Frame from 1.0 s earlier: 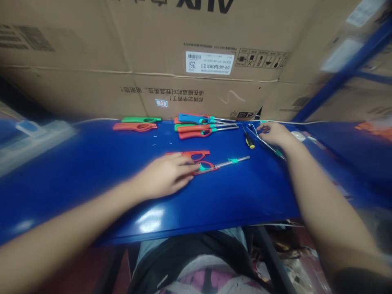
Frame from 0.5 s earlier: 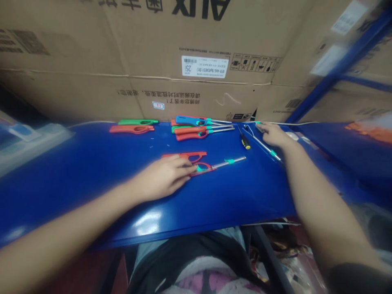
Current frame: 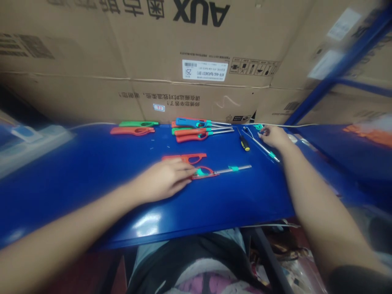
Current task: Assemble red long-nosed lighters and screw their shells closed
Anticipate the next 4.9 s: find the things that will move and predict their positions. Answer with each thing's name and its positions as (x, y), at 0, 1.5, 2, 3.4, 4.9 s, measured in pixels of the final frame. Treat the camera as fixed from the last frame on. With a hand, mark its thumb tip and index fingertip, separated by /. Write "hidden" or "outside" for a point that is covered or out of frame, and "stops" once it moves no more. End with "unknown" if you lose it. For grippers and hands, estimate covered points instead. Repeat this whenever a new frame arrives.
small clear gas cartridge: hidden (188, 163) (186, 167) (188, 171) (188, 172)
left hand: (190, 180)/(198, 173) (189, 175)/(189, 171) (188, 164)/(187, 172) (188, 167)/(193, 171) (189, 167)/(194, 172)
right hand: (260, 137)/(260, 134) (202, 178)/(200, 178) (197, 175)/(201, 173) (195, 175)/(196, 174) (196, 178)/(199, 176)

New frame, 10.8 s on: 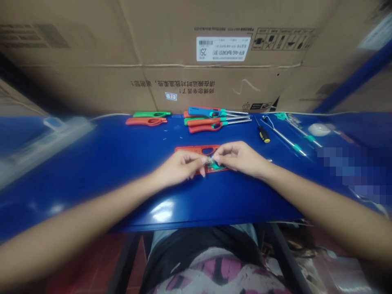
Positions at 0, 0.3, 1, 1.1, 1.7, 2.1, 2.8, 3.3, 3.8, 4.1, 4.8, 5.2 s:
small clear gas cartridge: (207, 161) (208, 159) (207, 161) (208, 161) (207, 159) (207, 160) (207, 160) (206, 160) (204, 161) (201, 167) stops
left hand: (210, 160)/(208, 171) (209, 159)/(208, 168) (209, 162)/(209, 171) (209, 161)/(208, 171) (209, 159)/(208, 168) (209, 160)/(206, 171) (208, 159)/(202, 171) (208, 160)/(201, 173) (205, 161)/(204, 168) (202, 167)/(203, 171) (200, 169)/(200, 170) (198, 174)/(199, 174)

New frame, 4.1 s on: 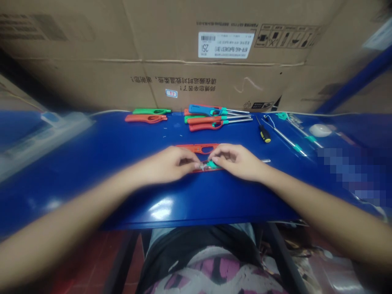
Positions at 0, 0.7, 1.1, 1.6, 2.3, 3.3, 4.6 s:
left hand: (201, 166)/(203, 169) (200, 168)/(199, 169) (197, 173)/(198, 172) (198, 174)/(200, 172) (203, 174)/(205, 173) (202, 171)/(211, 172) (201, 169)/(211, 169)
right hand: (212, 161)/(209, 161) (213, 161)/(210, 163) (214, 163)/(211, 164) (213, 165)/(212, 165) (211, 165)/(216, 164) (219, 167)/(217, 167) (229, 163)/(227, 162)

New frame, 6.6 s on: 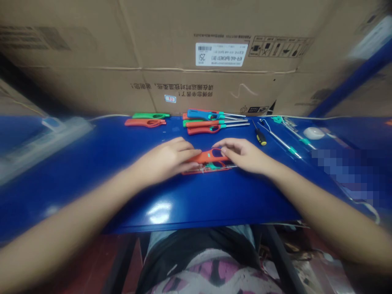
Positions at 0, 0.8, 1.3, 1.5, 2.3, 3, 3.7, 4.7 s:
red lighter body with long metal nozzle: (214, 168) (214, 168) (211, 163) (211, 161) (214, 153) (214, 160) (209, 160) (207, 145)
red lighter shell half: (205, 157) (203, 167) (203, 162) (203, 159) (204, 150) (203, 159) (198, 161) (197, 146)
left hand: (197, 166)/(201, 155) (194, 174)/(198, 167) (194, 170)/(196, 164) (199, 166)/(195, 163) (196, 155)/(192, 152) (199, 169)/(202, 153) (201, 166)/(202, 163) (191, 152)/(193, 147)
right hand: (221, 150)/(213, 150) (212, 173)/(210, 163) (215, 166)/(212, 160) (214, 162)/(217, 162) (221, 152)/(223, 152) (219, 153)/(223, 161) (213, 160)/(215, 160) (230, 144)/(227, 137)

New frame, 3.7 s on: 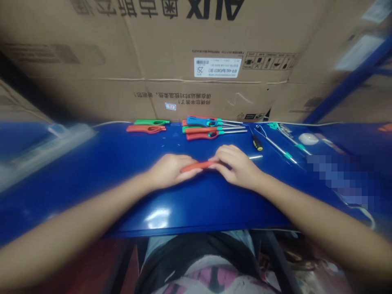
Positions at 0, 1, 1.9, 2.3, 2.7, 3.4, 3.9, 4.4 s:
red lighter body with long metal nozzle: (207, 165) (205, 151) (204, 160) (208, 165) (214, 163) (217, 164) (217, 166) (211, 169)
red lighter shell half: (196, 166) (195, 151) (195, 161) (199, 166) (204, 163) (207, 164) (208, 168) (205, 170)
black and yellow screwdriver: (256, 142) (256, 142) (256, 142) (256, 142) (256, 142) (253, 135) (211, 145) (200, 153)
left hand: (199, 171)/(200, 168) (190, 157)/(192, 152) (200, 170)/(193, 173) (197, 172)/(203, 162) (197, 171)/(197, 163) (191, 172)/(199, 162) (194, 176)/(201, 167) (198, 178)/(204, 169)
right hand: (210, 165)/(213, 165) (227, 149)/(225, 143) (221, 161)/(217, 161) (220, 166)/(223, 165) (227, 161)/(230, 157) (255, 139)/(252, 133) (219, 148)/(209, 147) (206, 158)/(199, 151)

